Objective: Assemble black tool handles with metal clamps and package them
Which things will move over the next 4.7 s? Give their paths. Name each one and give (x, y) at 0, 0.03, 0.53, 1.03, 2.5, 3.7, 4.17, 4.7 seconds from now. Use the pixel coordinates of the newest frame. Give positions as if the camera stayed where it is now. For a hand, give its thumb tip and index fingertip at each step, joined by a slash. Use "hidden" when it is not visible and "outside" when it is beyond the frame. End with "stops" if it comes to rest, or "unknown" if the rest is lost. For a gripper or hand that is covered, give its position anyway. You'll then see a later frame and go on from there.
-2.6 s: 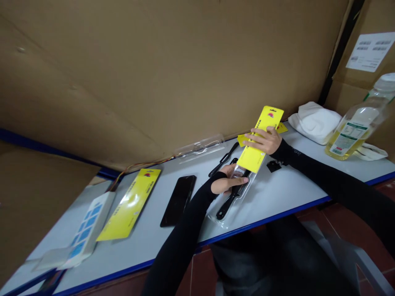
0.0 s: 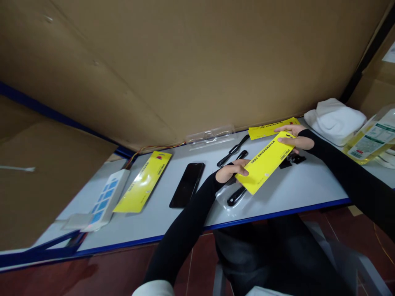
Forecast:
yellow backing card: (266, 163) (264, 164) (268, 138) (264, 141) hidden (164, 175) stops
empty clear plastic blister: (210, 136) (210, 136) (210, 136) (210, 136) (210, 136) (221, 133) (216, 132) (250, 149)
left hand: (248, 175)/(260, 168) (249, 174)/(261, 168) (238, 146)/(242, 145) (235, 142)/(238, 136) unknown
right hand: (274, 142)/(273, 132) (272, 144)/(270, 134) (286, 126)/(289, 113) (285, 134)/(285, 121) unknown

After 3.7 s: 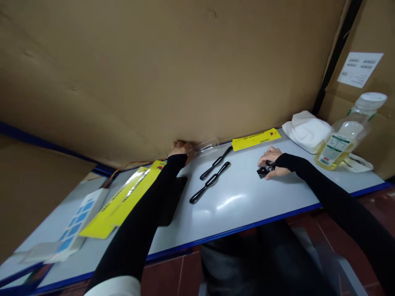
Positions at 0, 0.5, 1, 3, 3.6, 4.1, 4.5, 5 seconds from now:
empty clear plastic blister: (202, 146) (196, 146) (225, 163) (190, 157) stops
black two-handled tool body: (217, 163) (217, 163) hidden hidden (221, 162) (225, 161) (230, 162) (239, 164)
square silver metal blade: hidden hidden hidden (272, 147) (265, 153) (259, 158) (243, 161) (243, 162)
left hand: (194, 151)/(192, 148) (181, 143)/(181, 142) (229, 163)/(228, 155) unknown
right hand: (264, 178)/(259, 168) (265, 175)/(260, 169) (263, 166)/(261, 159) (267, 148)/(267, 141) (263, 153)/(263, 147) (256, 159)/(256, 152) (239, 162)/(244, 154) (240, 164)/(242, 155)

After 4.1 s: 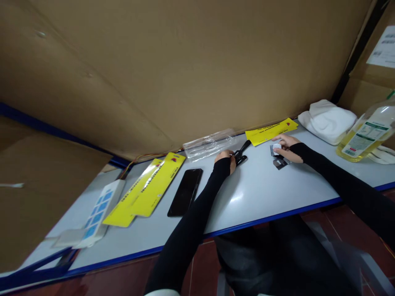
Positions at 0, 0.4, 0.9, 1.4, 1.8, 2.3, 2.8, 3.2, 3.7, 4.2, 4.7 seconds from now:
black two-handled tool body: (238, 154) (245, 154) (256, 155) (255, 160) (254, 161) (253, 161) (252, 161) (252, 160) (252, 162) (251, 163) (254, 164)
square silver metal blade: (276, 150) (263, 152) (261, 153) (258, 155) (257, 156) (256, 158) (255, 159) (255, 160) (255, 162) (255, 163) (257, 165)
black metal clamp plate: (277, 155) (277, 155) (277, 155) (277, 155) (277, 155) (277, 155) (277, 155) (277, 155) (277, 155) (277, 155) (262, 159)
right hand: (273, 151)/(272, 144) (258, 152)/(261, 145) (258, 155)/(259, 146) (253, 162)/(257, 158) (256, 167)/(258, 159) (256, 167)/(257, 161) (256, 164)/(252, 162) (256, 164)/(251, 161) (269, 146)/(268, 145) (276, 157)/(276, 154) (260, 159)/(264, 156)

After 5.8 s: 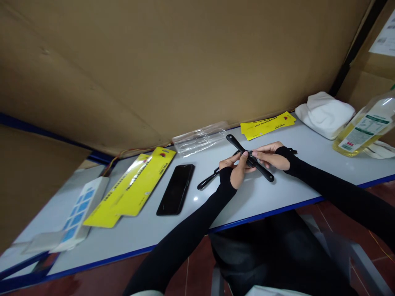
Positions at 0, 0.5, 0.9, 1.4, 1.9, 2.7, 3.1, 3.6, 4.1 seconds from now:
small silver screw: hidden hidden hidden hidden hidden hidden (284, 156) (281, 154) (269, 145)
right hand: (251, 155)/(249, 154) (251, 155)/(249, 154) (251, 156)/(249, 155) (249, 157)/(251, 152) (248, 158)/(251, 153) (256, 149)/(257, 149) (282, 143)/(279, 141) (282, 152)/(281, 153) (269, 148)/(272, 147)

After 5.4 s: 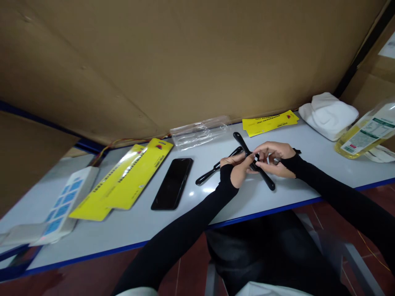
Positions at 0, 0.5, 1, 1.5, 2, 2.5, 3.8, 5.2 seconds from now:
right hand: (257, 164)/(254, 157) (257, 165)/(257, 158) (254, 165)/(263, 168) (256, 168)/(265, 162) (252, 163)/(264, 161) (257, 158)/(267, 166) (258, 162)/(259, 159) (262, 163)/(263, 162)

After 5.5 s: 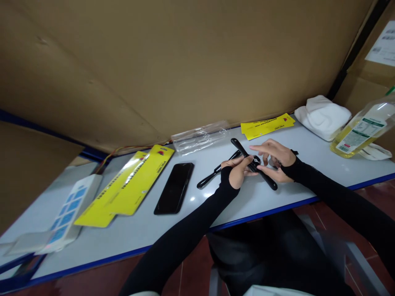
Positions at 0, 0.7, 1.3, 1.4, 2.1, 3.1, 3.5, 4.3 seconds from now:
right hand: (259, 164)/(256, 162) (259, 168)/(260, 160) (258, 168)/(268, 165) (257, 171)/(270, 169) (259, 170)/(274, 172) (258, 169)/(262, 169) (259, 167)/(263, 167) (260, 173)/(270, 177)

